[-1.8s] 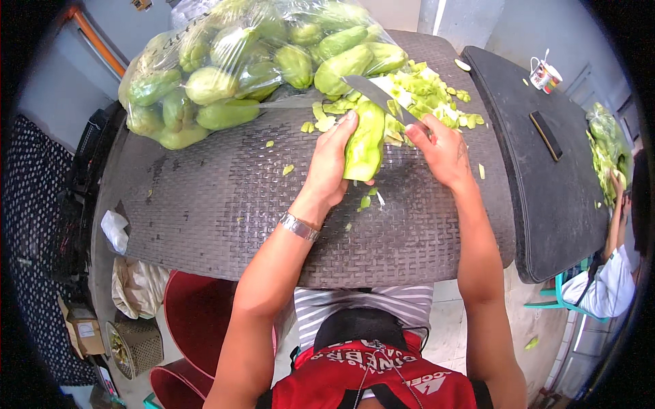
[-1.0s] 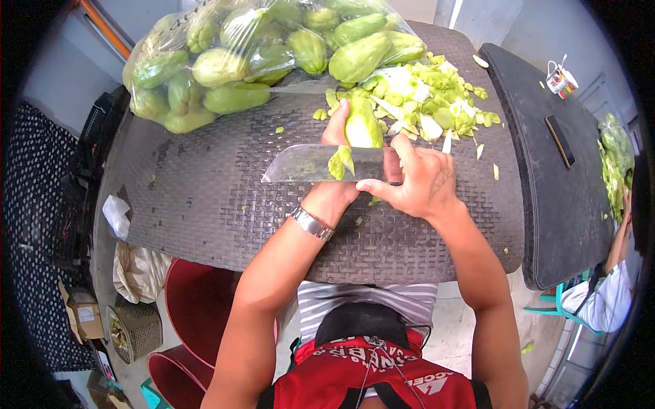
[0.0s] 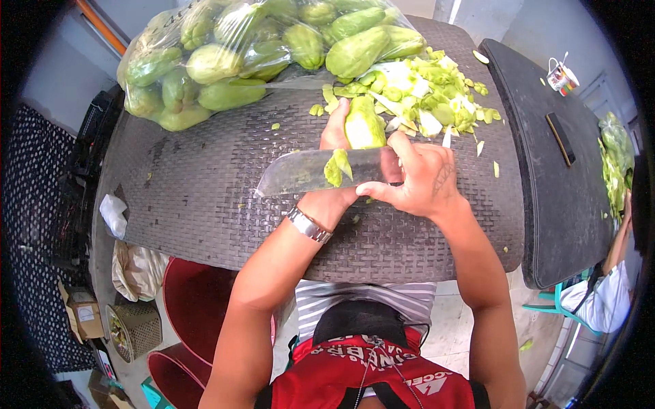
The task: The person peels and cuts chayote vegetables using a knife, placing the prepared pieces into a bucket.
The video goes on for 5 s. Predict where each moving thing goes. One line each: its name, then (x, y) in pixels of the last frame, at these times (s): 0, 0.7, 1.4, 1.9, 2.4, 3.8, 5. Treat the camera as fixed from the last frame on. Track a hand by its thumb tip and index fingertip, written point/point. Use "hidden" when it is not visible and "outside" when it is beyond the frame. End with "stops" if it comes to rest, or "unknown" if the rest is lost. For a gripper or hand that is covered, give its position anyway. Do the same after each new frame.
partly peeled green chayote: (364, 129) (367, 130) (365, 130) (366, 119) (372, 114) (376, 117) (371, 123)
large knife with red handle: (350, 169) (351, 171) (349, 173) (361, 144) (357, 153) (359, 156) (369, 126)
left hand: (340, 97)/(377, 106) (343, 97)/(381, 105) (341, 91)/(377, 100) (342, 97)/(372, 101) (349, 93)/(383, 94) (359, 101)/(370, 86) (336, 105)/(360, 92)
right hand: (359, 194)/(400, 163) (361, 196)/(403, 163) (358, 200)/(396, 163) (379, 170)/(415, 147) (377, 178)/(411, 154) (378, 180)/(407, 153) (386, 153)/(416, 141)

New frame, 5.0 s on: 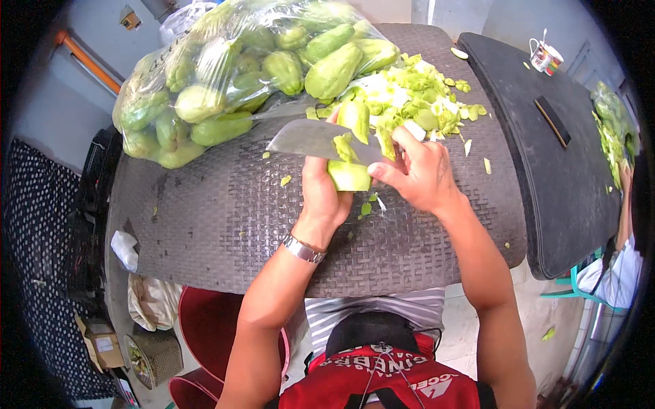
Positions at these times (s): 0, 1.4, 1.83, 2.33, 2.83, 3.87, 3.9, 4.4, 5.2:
partly peeled green chayote: (351, 141) (342, 145) (340, 139) (346, 142) (345, 154) (338, 148) (337, 149) (341, 146) (345, 137)
large knife with red handle: (350, 144) (335, 183) (342, 166) (338, 187) (361, 131) (406, 124) (403, 120) (336, 185) (346, 160)
left hand: (315, 130)/(338, 113) (314, 126)/(354, 125) (316, 124)/(350, 118) (321, 122)/(359, 122) (318, 127)/(352, 114) (309, 126)/(341, 120) (309, 127)/(340, 121) (319, 126)/(352, 125) (321, 121)/(351, 117)
right hand: (368, 169)/(398, 152) (353, 206)/(381, 168) (367, 185)/(392, 151) (360, 202)/(387, 163) (380, 162)/(410, 148) (416, 111)/(400, 155) (419, 109)/(395, 159) (357, 205)/(384, 168) (372, 184)/(396, 155)

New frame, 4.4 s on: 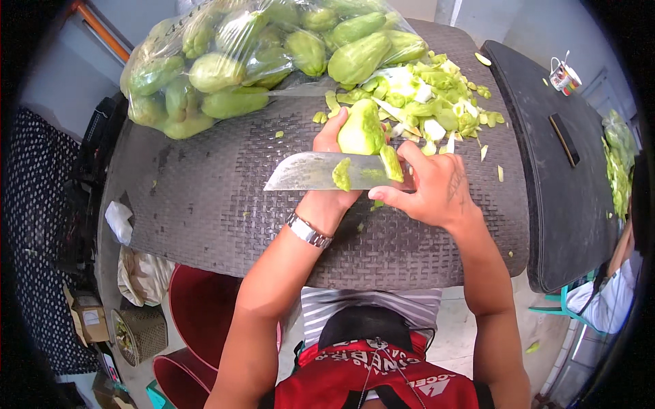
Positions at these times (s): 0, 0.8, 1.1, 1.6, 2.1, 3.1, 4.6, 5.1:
partly peeled green chayote: (361, 134) (368, 125) (367, 142) (373, 138) (370, 141) (368, 131) (371, 140) (380, 151)
large knife with red handle: (353, 173) (366, 149) (375, 133) (372, 138) (403, 101) (355, 168) (383, 125) (442, 96)
left hand: (341, 111)/(375, 113) (346, 105)/(376, 106) (339, 106)/(368, 103) (344, 107)/(375, 104) (346, 108)/(384, 110) (348, 109)/(378, 114) (349, 109)/(375, 112) (372, 116)/(398, 128)
right hand: (373, 196)/(403, 162) (391, 176)/(416, 151) (397, 162)/(424, 141) (394, 168)/(420, 148) (421, 131)/(448, 133) (374, 191)/(408, 164) (407, 157)/(429, 158) (451, 109)/(443, 125)

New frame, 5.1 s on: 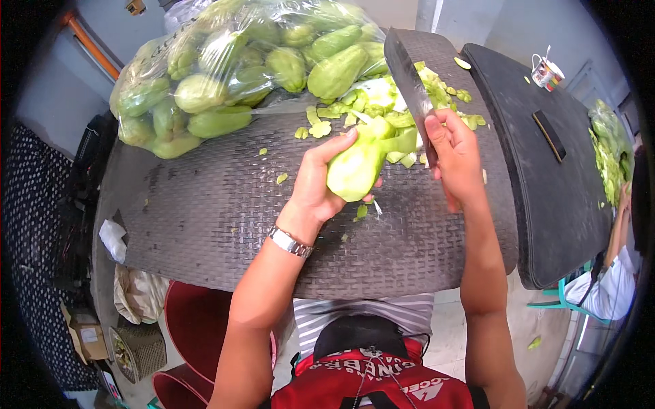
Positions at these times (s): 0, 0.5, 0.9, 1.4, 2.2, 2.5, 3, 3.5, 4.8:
partly peeled green chayote: (359, 164) (365, 173) (364, 173) (364, 174) (364, 176) (363, 175) (369, 181) (359, 174) (345, 151)
large knife with red handle: (419, 104) (403, 112) (403, 110) (406, 109) (403, 111) (402, 111) (398, 111) (383, 118) (369, 123)
left hand: (349, 129)/(377, 139) (356, 137)/(384, 154) (356, 137)/(383, 154) (357, 140)/(382, 156) (359, 139)/(384, 157) (358, 138)/(383, 157) (362, 142)/(386, 159) (352, 133)/(377, 151) (333, 122)/(357, 126)
right hand: (427, 117)/(421, 134) (407, 138)/(422, 153) (396, 152)/(420, 149) (397, 157)/(421, 150) (392, 159)/(422, 152) (395, 154)/(423, 153) (414, 134)/(417, 148) (413, 137)/(409, 146) (394, 150)/(391, 133)

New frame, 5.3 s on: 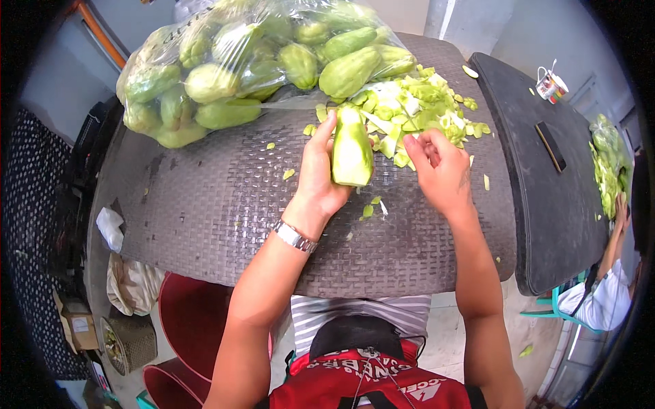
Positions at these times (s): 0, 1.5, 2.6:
partly peeled green chayote: (351, 148) (367, 148) (347, 145)
large knife with red handle: (394, 129) (363, 158) (413, 123)
left hand: (327, 113)/(364, 124) (347, 118)/(373, 117) (335, 121)/(358, 124)
right hand: (407, 143)/(421, 152) (373, 188)/(413, 167) (428, 128)/(405, 175)

